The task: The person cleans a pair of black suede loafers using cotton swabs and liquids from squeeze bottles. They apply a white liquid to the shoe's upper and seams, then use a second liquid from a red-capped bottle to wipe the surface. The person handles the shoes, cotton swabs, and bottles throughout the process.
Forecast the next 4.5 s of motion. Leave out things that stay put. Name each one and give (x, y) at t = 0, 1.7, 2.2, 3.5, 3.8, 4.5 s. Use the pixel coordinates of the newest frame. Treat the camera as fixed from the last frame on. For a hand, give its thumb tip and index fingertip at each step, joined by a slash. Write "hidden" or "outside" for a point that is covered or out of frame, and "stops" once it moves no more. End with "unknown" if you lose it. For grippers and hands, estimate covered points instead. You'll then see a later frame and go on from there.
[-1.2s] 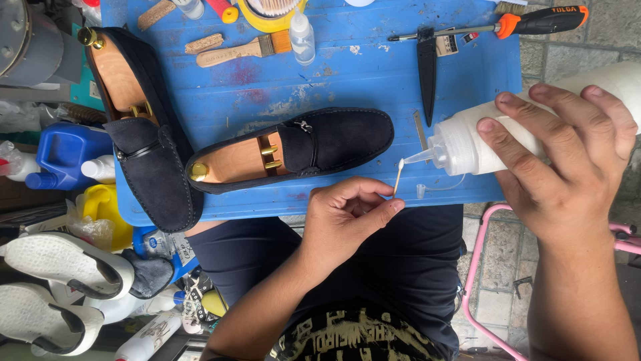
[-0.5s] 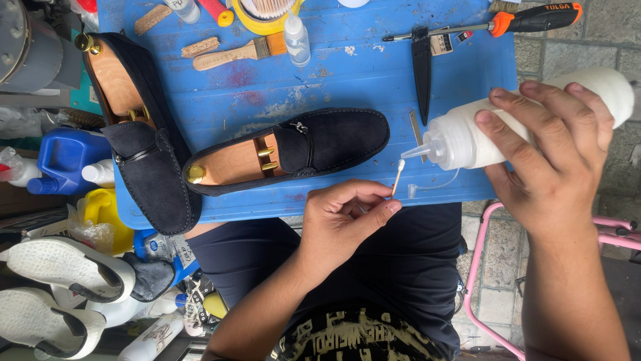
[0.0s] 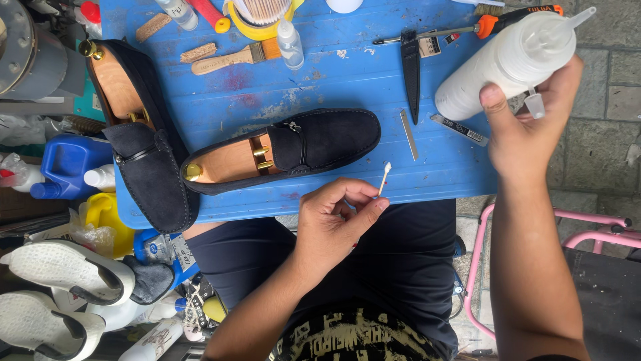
large white squeeze bottle: (506, 68) (494, 73) stops
wooden cotton swab: (382, 185) (387, 155) (390, 141) (390, 135) (388, 138) (349, 178)
left hand: (382, 203)/(377, 196) (239, 130)/(222, 117) unknown
right hand: (483, 96)/(538, 50) (407, 160)/(412, 161) (410, 143)/(413, 141) (408, 141)/(410, 139) (407, 144)/(411, 141) (369, 191)/(372, 189)

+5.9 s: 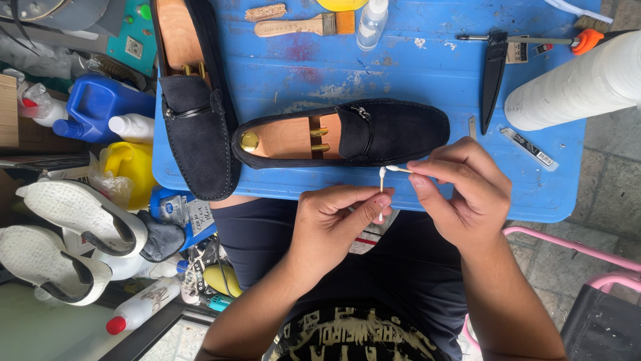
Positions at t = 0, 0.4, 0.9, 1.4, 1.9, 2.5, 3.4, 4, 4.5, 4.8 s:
wooden cotton swab: (382, 191) (377, 188) (378, 184) (379, 182) (355, 181) (340, 182) (303, 157) (302, 153) stops
wooden cotton swab: (409, 170) (413, 173) (406, 166) (403, 171) (407, 162) (404, 163) (410, 161) (412, 162) (416, 163) (421, 160)
left hand: (384, 202)/(390, 190) (378, 200)/(384, 188) (378, 196)/(384, 185) (378, 194)/(386, 183) (357, 193)/(363, 180) (341, 192)/(346, 181) (310, 165)/(312, 154) (309, 163)/(311, 152) stops

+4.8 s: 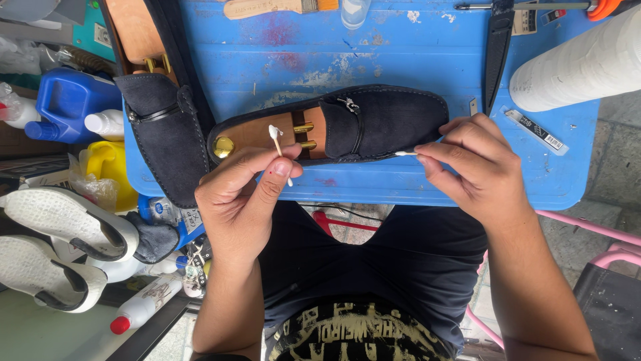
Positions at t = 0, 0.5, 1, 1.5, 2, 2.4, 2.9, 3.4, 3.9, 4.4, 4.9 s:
wooden cotton swab: (280, 154) (292, 160) (359, 186) (378, 188) (352, 184) (291, 165) (281, 147) (288, 144) (286, 143) (321, 162) (379, 187)
wooden cotton swab: (416, 153) (389, 161) (404, 163) (407, 170) (415, 160) (400, 159) (391, 161) (395, 162) (396, 161) (427, 156) (410, 168)
left hand: (289, 164)/(291, 155) (297, 170)/(299, 157) (357, 201)/(366, 188) (375, 207)/(385, 196) (352, 197)/(360, 184) (296, 180)/(302, 166) (288, 157)/(293, 145) (294, 158)/(298, 145) (291, 157)/(296, 144) (323, 173)/(326, 157) (376, 202)/(385, 189)
right hand: (414, 160)/(418, 147) (386, 167)/(391, 155) (406, 167)/(411, 156) (403, 175)/(407, 163) (414, 164)/(415, 156) (402, 162)/(405, 151) (390, 168)/(394, 155) (392, 169)/(398, 157) (395, 167)/(398, 157) (426, 160)/(433, 149) (408, 176)/(418, 163)

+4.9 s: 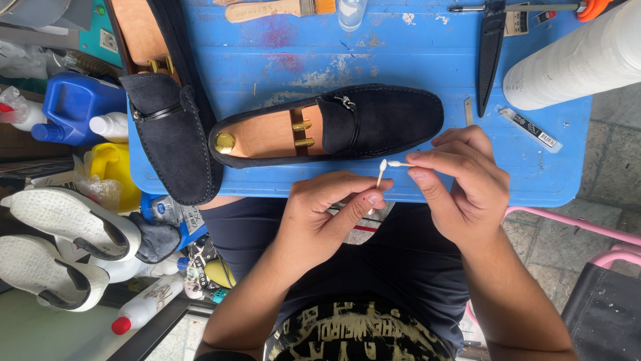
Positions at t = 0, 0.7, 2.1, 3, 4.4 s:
wooden cotton swab: (379, 183) (366, 186) (307, 112) (311, 111) (313, 112)
wooden cotton swab: (409, 164) (440, 81) (408, 157) (411, 154) (376, 164)
left hand: (375, 197)/(384, 185) (369, 200)/(375, 183) (310, 123)/(302, 108) (314, 123)/(308, 108) (317, 126)/(310, 109)
right hand: (407, 172)/(417, 159) (441, 89)/(443, 83) (418, 163)/(406, 153) (416, 162)/(415, 153) (386, 171)/(380, 160)

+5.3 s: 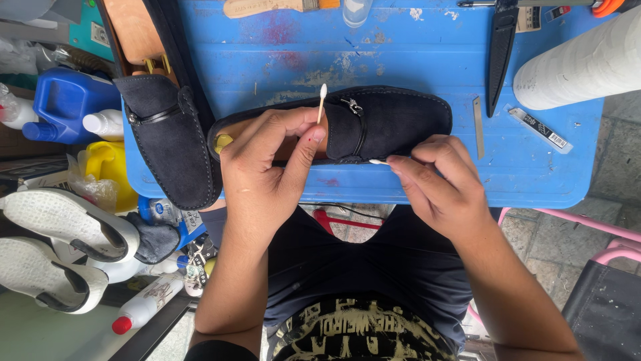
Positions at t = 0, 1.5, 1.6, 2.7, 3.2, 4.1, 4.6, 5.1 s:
large white squeeze bottle: (584, 64) (584, 64) (584, 64) (631, 98) (630, 96) (635, 97) (588, 93) outside
wooden cotton swab: (319, 113) (388, 53) (389, 51) (467, 146) (471, 150) (468, 150) (461, 147) (442, 174)
wooden cotton swab: (390, 163) (473, 50) stops
left hand: (322, 127)/(317, 113) (368, 36)/(362, 42) (380, 33)/(371, 38) (468, 162)/(465, 155) (469, 167)/(465, 160) (464, 169)/(461, 161) (454, 167)/(452, 160) (440, 187)/(438, 183)
right hand: (390, 168)/(390, 157) (538, 139)/(590, 136) (553, 131)/(632, 123) (603, 121)/outside (624, 130)/(620, 100) (611, 126)/(612, 99) (538, 121)/(635, 63) (583, 92)/outside

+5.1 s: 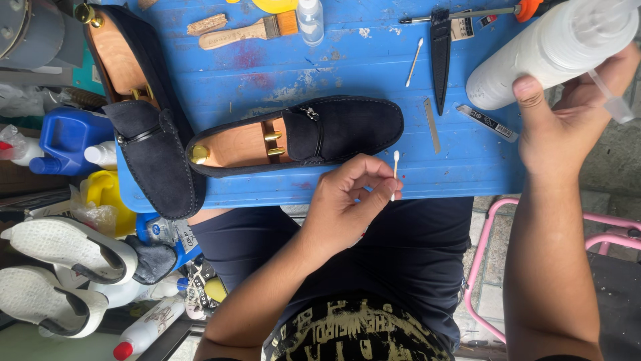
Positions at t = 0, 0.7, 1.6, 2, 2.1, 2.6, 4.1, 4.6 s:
large white squeeze bottle: (549, 52) (516, 70) stops
wooden cotton swab: (395, 174) (390, 174) (368, 161) (367, 161) (366, 161) (358, 164) stops
left hand: (393, 186)/(392, 183) (350, 199)/(342, 186) (317, 175)/(323, 141) (314, 178)/(319, 139) (312, 178)/(317, 138) (308, 177)/(318, 137) (304, 173)/(309, 132) (305, 173)/(308, 131)
right hand: (505, 95)/(595, 35) (386, 181)/(385, 167) (375, 166)/(372, 153) (375, 168)/(370, 155) (374, 169)/(369, 156) (365, 175)/(360, 161) stops

